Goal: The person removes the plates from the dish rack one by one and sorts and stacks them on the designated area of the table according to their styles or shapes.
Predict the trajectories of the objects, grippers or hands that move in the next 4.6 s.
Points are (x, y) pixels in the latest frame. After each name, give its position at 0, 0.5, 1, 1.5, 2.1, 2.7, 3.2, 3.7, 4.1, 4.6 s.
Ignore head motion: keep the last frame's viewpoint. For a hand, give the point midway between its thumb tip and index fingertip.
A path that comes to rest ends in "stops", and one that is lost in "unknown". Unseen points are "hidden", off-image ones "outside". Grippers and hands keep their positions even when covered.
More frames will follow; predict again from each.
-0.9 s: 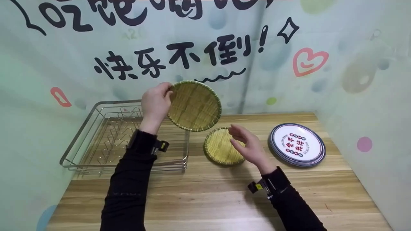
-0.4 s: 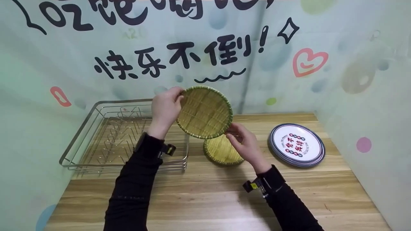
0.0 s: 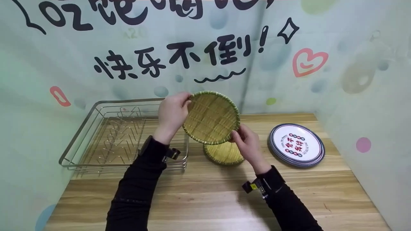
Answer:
round woven bamboo plate: (211, 117) (216, 120) (220, 121) (223, 123) (228, 129) (228, 135) (229, 141) (228, 143) stops
left hand: (191, 95) (194, 97) (199, 102) (198, 111) (194, 122) (191, 131) (188, 134) (186, 135) (185, 136) (183, 136)
right hand: (231, 127) (235, 123) (239, 124) (243, 126) (247, 130) (247, 137) (246, 142) stops

